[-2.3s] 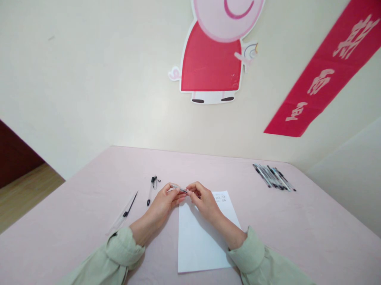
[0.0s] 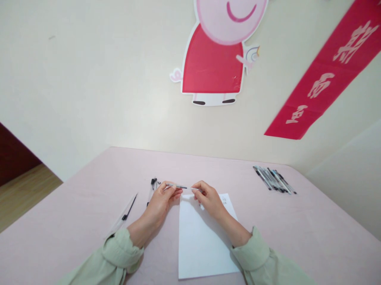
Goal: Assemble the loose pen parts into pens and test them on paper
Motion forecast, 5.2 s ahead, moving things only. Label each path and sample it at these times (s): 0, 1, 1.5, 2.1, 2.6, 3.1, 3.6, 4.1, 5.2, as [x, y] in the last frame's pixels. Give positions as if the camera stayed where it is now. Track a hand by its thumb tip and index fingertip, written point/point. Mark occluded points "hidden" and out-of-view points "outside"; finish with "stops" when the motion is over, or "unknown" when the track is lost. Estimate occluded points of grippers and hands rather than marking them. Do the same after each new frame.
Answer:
clear pen barrel with black end: [198, 190] [195, 194] [195, 194] [196, 191] [194, 195] [192, 196] [194, 197] [192, 197] [199, 183]
left hand: [178, 186]/[175, 187] [179, 185]/[178, 186] [173, 181]/[178, 180] [172, 181]/[176, 180] [172, 181]/[176, 181] [172, 181]/[177, 181] [173, 181]/[180, 181] [172, 180]/[180, 181] [173, 184]/[178, 182]
right hand: [193, 191]/[192, 191] [194, 189]/[193, 197] [195, 187]/[191, 196] [192, 193]/[190, 193] [192, 192]/[187, 200] [191, 190]/[188, 202] [193, 188]/[188, 201] [192, 191]/[187, 203] [203, 180]/[198, 179]

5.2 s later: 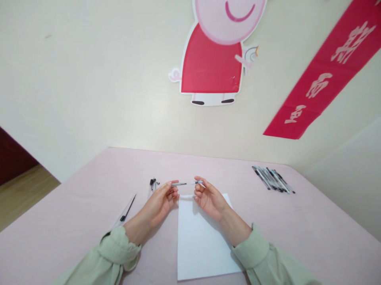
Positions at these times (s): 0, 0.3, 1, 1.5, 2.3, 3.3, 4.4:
thin black ink refill: [177, 184] [178, 184] [180, 184] [179, 183] [179, 182] [179, 184] [186, 184]

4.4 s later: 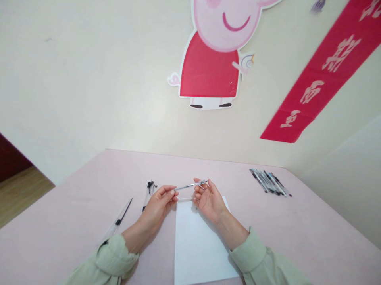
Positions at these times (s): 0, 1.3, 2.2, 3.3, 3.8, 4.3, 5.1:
clear pen barrel with black end: [195, 184] [195, 191] [205, 185] [197, 193] [197, 193] [196, 193] [227, 194]
left hand: [175, 191]/[175, 190] [181, 196]/[180, 193] [178, 208]/[181, 205] [178, 201]/[180, 204] [177, 201]/[178, 203] [178, 200]/[179, 204] [194, 245]/[202, 227]
right hand: [206, 179]/[196, 180] [196, 186]/[193, 189] [202, 182]/[202, 185] [193, 190]/[195, 193] [193, 189]/[195, 194] [194, 188]/[195, 194] [213, 192]/[213, 195]

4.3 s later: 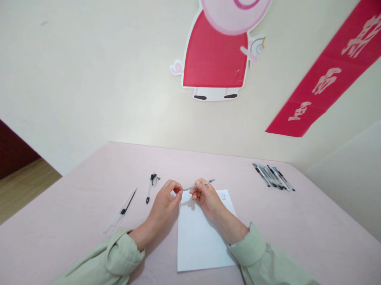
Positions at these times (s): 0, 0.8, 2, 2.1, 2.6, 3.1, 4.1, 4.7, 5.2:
clear pen barrel with black end: [199, 185] [229, 187] [223, 197] [224, 198] [216, 203] [219, 201] [224, 203] stops
left hand: [181, 192]/[182, 195] [196, 234]/[204, 218] [198, 230]/[205, 218] [197, 228]/[205, 217] [194, 212]/[195, 214] [193, 209]/[194, 215] [194, 212]/[195, 218] stops
right hand: [197, 181]/[198, 186] [216, 185]/[215, 187] [211, 197]/[213, 201] [210, 197]/[212, 201] [201, 203]/[205, 208] [204, 199]/[207, 206] [211, 197]/[214, 204] stops

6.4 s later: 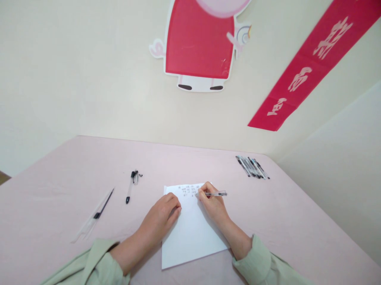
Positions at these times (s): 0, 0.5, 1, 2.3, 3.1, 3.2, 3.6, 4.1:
clear pen barrel with black end: [211, 194] [212, 191] [211, 194] [210, 194] [212, 194] [215, 192] [219, 188] [202, 200]
right hand: [200, 191]/[202, 196] [200, 192]/[200, 192] [200, 192]/[203, 194] [200, 193]/[203, 196] [202, 191]/[205, 195] [204, 189]/[207, 193] [207, 183]/[208, 189] [187, 201]/[190, 205]

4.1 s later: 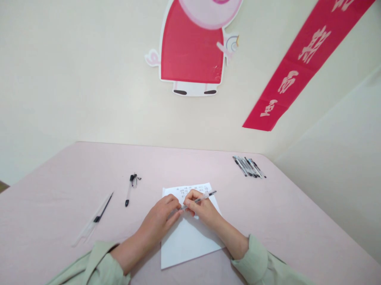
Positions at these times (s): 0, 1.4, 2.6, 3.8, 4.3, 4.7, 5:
clear pen barrel with black end: [199, 200] [188, 195] [189, 193] [256, 166] [257, 166] [258, 170] [258, 170]
left hand: [181, 211]/[181, 214] [176, 205]/[175, 208] [177, 203]/[175, 207] [179, 205]/[179, 213] [179, 206]/[180, 212] stops
right hand: [185, 201]/[187, 206] [201, 183]/[192, 185] [191, 194]/[184, 191] [259, 169]/[258, 171] [256, 169]/[255, 169] [206, 176]/[201, 174] [176, 196]/[170, 196]

